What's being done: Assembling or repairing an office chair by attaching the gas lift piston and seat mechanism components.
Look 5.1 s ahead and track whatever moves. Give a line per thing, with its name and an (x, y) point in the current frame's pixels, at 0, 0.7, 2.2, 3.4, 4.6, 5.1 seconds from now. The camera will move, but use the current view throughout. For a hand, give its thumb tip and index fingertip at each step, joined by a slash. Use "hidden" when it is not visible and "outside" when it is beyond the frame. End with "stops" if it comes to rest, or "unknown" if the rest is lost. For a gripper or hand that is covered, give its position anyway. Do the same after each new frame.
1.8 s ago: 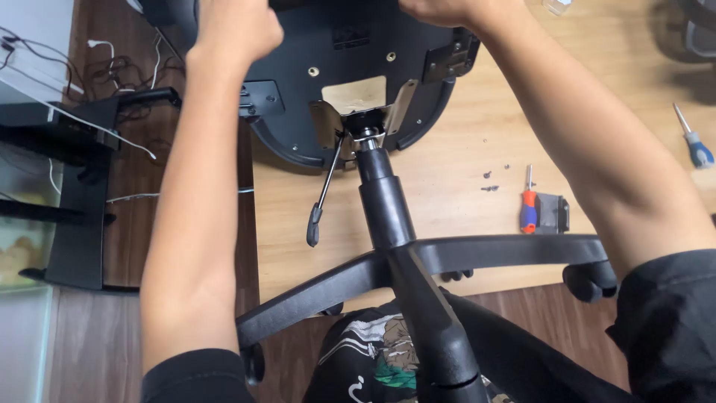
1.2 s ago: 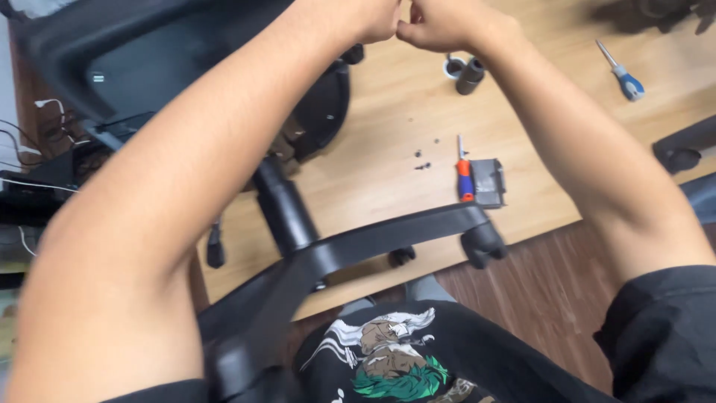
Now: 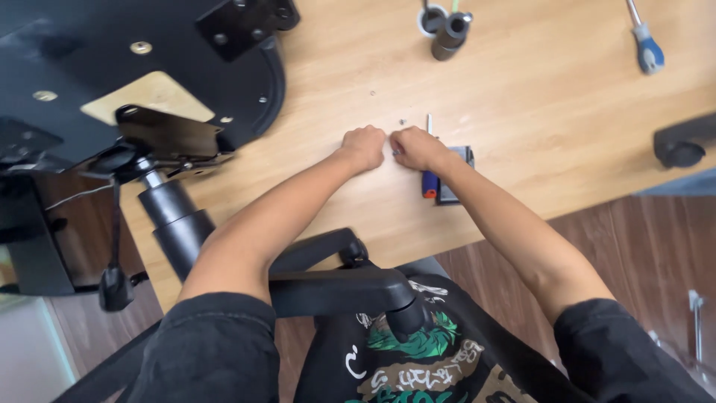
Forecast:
left hand: (376, 155)/(375, 149) (370, 140)/(362, 135) (357, 153)/(345, 160) (367, 167)/(351, 166) (323, 60)/(307, 35) unknown
right hand: (398, 157)/(400, 150) (365, 144)/(353, 133) (351, 152)/(354, 146) (355, 154)/(358, 153) (318, 53)/(311, 51) unknown

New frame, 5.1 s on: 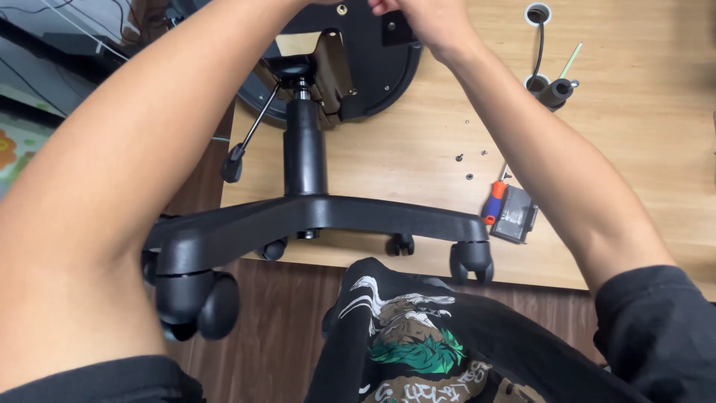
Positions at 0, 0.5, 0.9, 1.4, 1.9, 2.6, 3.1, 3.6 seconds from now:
wheeled chair base with gas lift and backrest: (304, 159) (304, 159) (336, 148) (342, 148) (346, 154) (348, 158) (353, 161) (356, 164)
small black screw: hidden hidden (321, 0) (320, 10) (317, 13) (306, 8) (305, 6) (306, 2)

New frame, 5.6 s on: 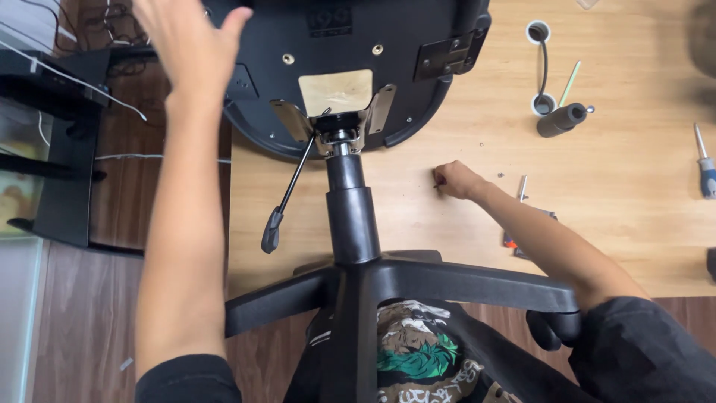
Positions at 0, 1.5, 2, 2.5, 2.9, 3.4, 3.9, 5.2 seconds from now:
black chair seat: (336, 50) outside outside outside outside outside outside (455, 6)
wheeled chair base with gas lift and backrest: (352, 221) (352, 221) (352, 221) (352, 221) (352, 221) (352, 221) (352, 221) (315, 213)
small black screw: (436, 185) (406, 196) stops
right hand: (442, 189)/(441, 185) outside outside (624, 25)/outside (601, 36)/outside (558, 19)/outside outside outside

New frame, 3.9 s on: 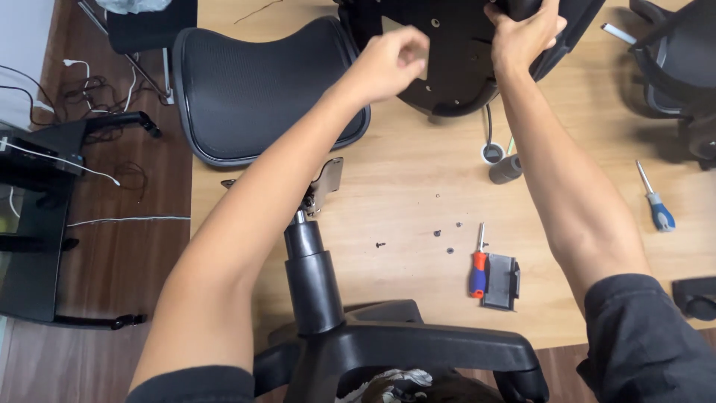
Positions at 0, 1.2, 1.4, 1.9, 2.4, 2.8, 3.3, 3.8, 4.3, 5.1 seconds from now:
black chair seat: (459, 39) (424, 70) (435, 87) stops
wheeled chair base with gas lift and backrest: (314, 289) (311, 269) (318, 261) (323, 261) (341, 280) stops
black cylindrical sleeve: (505, 170) (505, 170) (505, 170) (505, 170) (505, 170) (538, 160) (522, 155) (453, 158) (389, 203) (360, 234)
metal rod: (543, 156) (543, 156) (543, 156) (543, 156) (543, 156) (526, 149) (503, 140) (478, 130) hidden hidden
left hand: (420, 64)/(420, 46) (326, 165)/(319, 148) (328, 169)/(319, 141) (330, 164)/(319, 152) (442, 182)/(448, 168) (461, 226)/(462, 220) (443, 211)/(443, 205) (445, 189)/(421, 133) (421, 180)/(417, 145) (416, 185)/(425, 158)
right hand: (487, 8)/outside (453, 47)/(460, 50) (402, 139)/(405, 133) (407, 235)/(407, 232) (499, 168)/(511, 163) (503, 164)/(535, 137) (496, 158)/(526, 143) (445, 158)/(465, 124) (422, 132)/(418, 133) (413, 147)/(424, 134)

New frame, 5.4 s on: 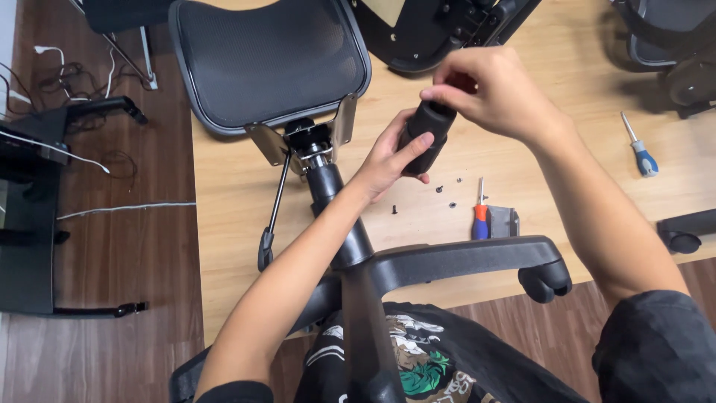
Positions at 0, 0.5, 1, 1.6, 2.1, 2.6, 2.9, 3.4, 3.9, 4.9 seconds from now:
wheeled chair base with gas lift and backrest: (352, 243) (352, 243) (352, 243) (352, 243) (352, 243) (352, 243) (352, 243) (352, 243) (352, 243) (379, 276)
black cylindrical sleeve: (426, 137) (423, 136) (420, 135) (399, 131) (404, 132) (437, 124) (463, 130) (493, 139) (485, 158) (500, 180)
metal rod: hidden hidden hidden (426, 71) (435, 73) (469, 67) (496, 86) hidden hidden (525, 179)
left hand: (429, 135)/(430, 114) (423, 130)/(430, 113) (416, 127)/(428, 112) (391, 125)/(403, 110) (390, 125)/(402, 118) (429, 117)/(423, 106) (461, 121)/(449, 119) (486, 168)/(481, 130) (475, 170)/(468, 145) (534, 345)/(524, 304)
right hand: (431, 92)/(436, 80) (427, 90)/(437, 80) (421, 90)/(423, 80) (441, 42)/(445, 27) (411, 59)/(415, 46) (467, 41)/(463, 44) (473, 82)/(473, 70) (485, 132)/(494, 118) (483, 159)/(484, 145) (338, 180)/(324, 189)

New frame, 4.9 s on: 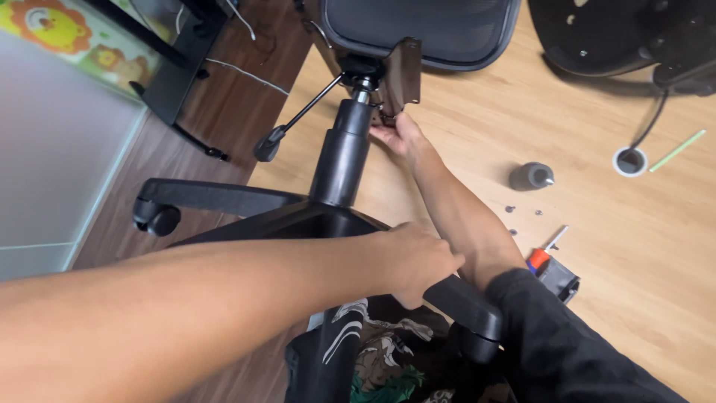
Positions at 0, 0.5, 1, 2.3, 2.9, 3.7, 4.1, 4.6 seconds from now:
wheeled chair base with gas lift and backrest: (340, 168) (315, 152) (297, 104) (325, 109) (351, 130) (345, 140) (350, 144) (346, 148)
metal rod: (548, 181) (548, 181) (548, 181) (548, 181) (548, 181) (548, 181) (554, 160) (562, 130)
left hand: (412, 296)/(439, 266) (405, 299)/(401, 255) (269, 193)/(251, 154) (192, 131)/(219, 132) (194, 139)/(203, 181) (376, 58)/(382, 39) (372, 66)/(382, 39) (366, 72)/(380, 37)
right hand: (388, 102)/(373, 105) (391, 96)/(376, 92) (429, 77)/(414, 72) outside outside (523, 78)/(529, 78) (558, 164)/(580, 162) (595, 121)/(600, 113)

